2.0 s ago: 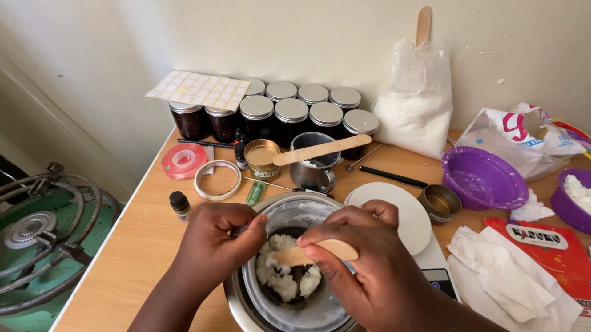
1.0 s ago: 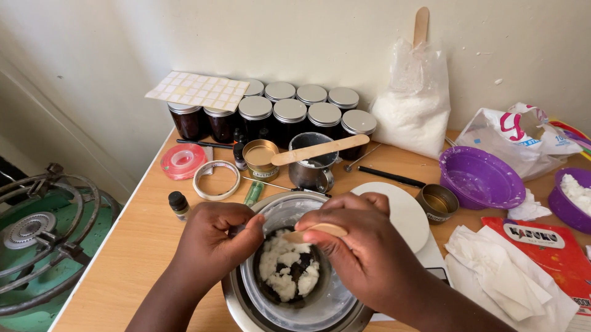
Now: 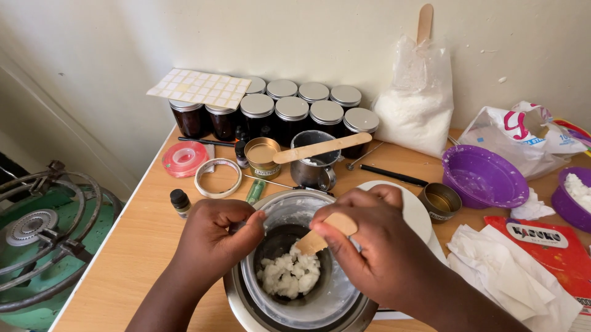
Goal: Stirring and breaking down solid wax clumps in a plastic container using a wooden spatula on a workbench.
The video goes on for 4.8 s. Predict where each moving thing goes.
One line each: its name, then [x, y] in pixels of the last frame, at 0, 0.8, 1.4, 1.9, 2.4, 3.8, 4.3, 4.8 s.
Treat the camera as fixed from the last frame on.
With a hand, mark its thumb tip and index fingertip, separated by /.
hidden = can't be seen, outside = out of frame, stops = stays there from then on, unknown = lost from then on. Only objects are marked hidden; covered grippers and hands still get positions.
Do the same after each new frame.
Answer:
wooden spatula: [323, 234] [315, 249] [350, 232] [330, 256] [337, 251] [336, 243] [338, 245] [329, 252]
left hand: [262, 215]/[236, 243] [263, 217]/[239, 246] [265, 217]/[246, 248] [265, 218]/[236, 244] [265, 218]/[238, 246] [265, 221]/[245, 249] [265, 223]/[248, 251] [264, 218]/[240, 248]
right hand: [325, 230]/[314, 236] [310, 246]/[298, 245] [353, 225]/[337, 223] [321, 254]/[312, 260] [332, 240]/[327, 251] [336, 228]/[332, 243] [336, 233]/[330, 242] [316, 252]/[314, 254]

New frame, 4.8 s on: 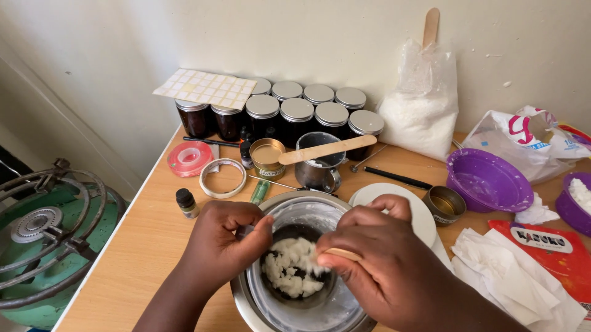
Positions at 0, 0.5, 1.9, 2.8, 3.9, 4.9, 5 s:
wooden spatula: [338, 254] [360, 232] [341, 249] [340, 241] [324, 240] [334, 255] [330, 258]
right hand: [325, 253]/[323, 256] [373, 224]/[354, 222] [338, 248]/[325, 248] [352, 234]/[329, 230] [324, 237]/[314, 236] [332, 246]/[329, 258] [324, 252]/[321, 263]

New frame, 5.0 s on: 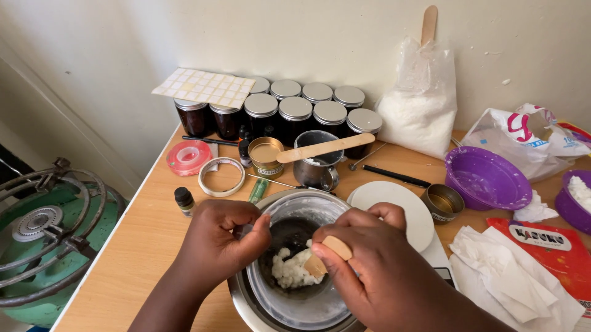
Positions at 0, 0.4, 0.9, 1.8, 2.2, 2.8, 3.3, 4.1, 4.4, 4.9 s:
wooden spatula: [326, 255] [339, 228] [326, 245] [330, 254] [333, 240] [336, 258] [321, 250] [323, 234] [327, 254] [327, 258]
right hand: [320, 250]/[318, 260] [340, 229]/[328, 230] [327, 229]/[322, 240] [330, 240]/[322, 249] [335, 234]/[322, 234] [329, 252]/[318, 252] [323, 240]/[311, 247] [327, 231]/[311, 226] [327, 245]/[317, 253] [342, 260]/[313, 261]

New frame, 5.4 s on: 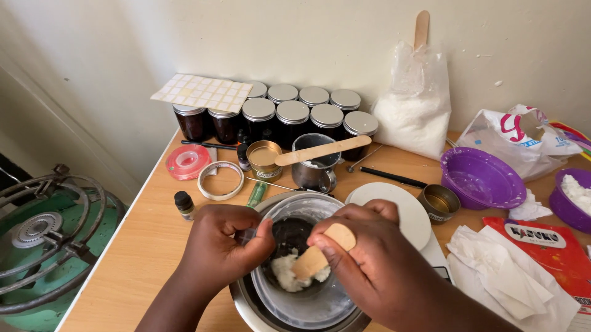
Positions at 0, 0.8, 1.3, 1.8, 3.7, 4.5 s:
wooden spatula: [323, 251] [340, 243] [346, 207] [357, 203] [339, 193] [340, 223]
clear plastic measuring jug: [308, 262] [309, 259] [312, 266] [312, 266] [309, 246] [313, 254]
left hand: [269, 225]/[248, 251] [269, 222]/[247, 248] [270, 224]/[240, 249] [270, 224]/[242, 249] [265, 208]/[259, 234] [270, 217]/[252, 244]
right hand: [322, 242]/[310, 248] [339, 237]/[314, 240] [359, 189]/[339, 195] [374, 179]/[352, 191] [533, 328]/[517, 328] [356, 211]/[344, 209]

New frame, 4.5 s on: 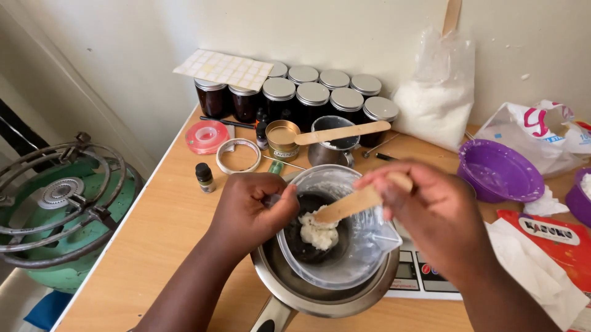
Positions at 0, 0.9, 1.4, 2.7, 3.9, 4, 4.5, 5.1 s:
wooden spatula: [360, 200] [369, 210] [342, 241] [446, 160] [429, 176] [426, 184] [430, 165] [483, 160]
left hand: [293, 189]/[274, 214] [297, 197]/[276, 220] [292, 191]/[265, 212] [294, 200]/[256, 213] [291, 192]/[261, 211] [291, 191]/[260, 212] [289, 198]/[254, 210] [291, 193]/[265, 214]
right hand: [382, 186]/[368, 184] [394, 192]/[373, 199] [341, 235]/[330, 238] [486, 120]/[470, 133] [485, 158]/[453, 160] [484, 172]/[454, 183] [460, 139]/[447, 145] [574, 131]/[526, 134]

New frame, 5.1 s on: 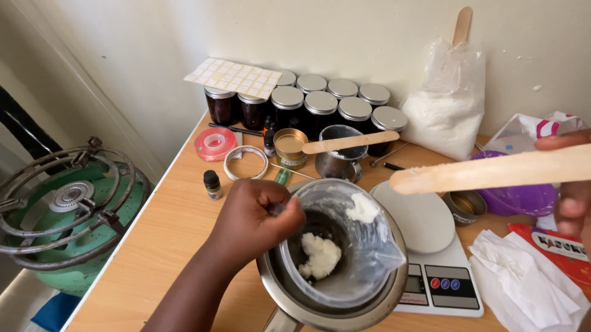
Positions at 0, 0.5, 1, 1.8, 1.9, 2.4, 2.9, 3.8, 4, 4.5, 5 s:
wooden spatula: [494, 172] [469, 196] [430, 198] [448, 187] [451, 203] [413, 190] [370, 191] [411, 169] [399, 180] [325, 191] [411, 205]
clear plastic measuring jug: [338, 243] [338, 235] [339, 238] [340, 245] [340, 242] [342, 250] [339, 236] [341, 231] [341, 232] [343, 249] [338, 221]
left hand: [297, 202]/[271, 222] [294, 202]/[262, 215] [296, 201]/[262, 214] [298, 206]/[262, 215] [298, 203]/[263, 216] [302, 209]/[267, 224] [299, 202]/[270, 223] [290, 187]/[265, 214] [295, 187]/[269, 215] [297, 188]/[278, 224] [286, 182]/[264, 215]
right hand: [589, 145]/[538, 146] [498, 169]/[467, 182] [462, 192]/[438, 193] [483, 168]/[459, 170] [471, 178]/[454, 186] [438, 180]/[423, 173] [381, 168]/[373, 172] [426, 135]/[414, 145] [409, 155]/[402, 159] [314, 201]/[308, 207] [427, 179]/[433, 173]

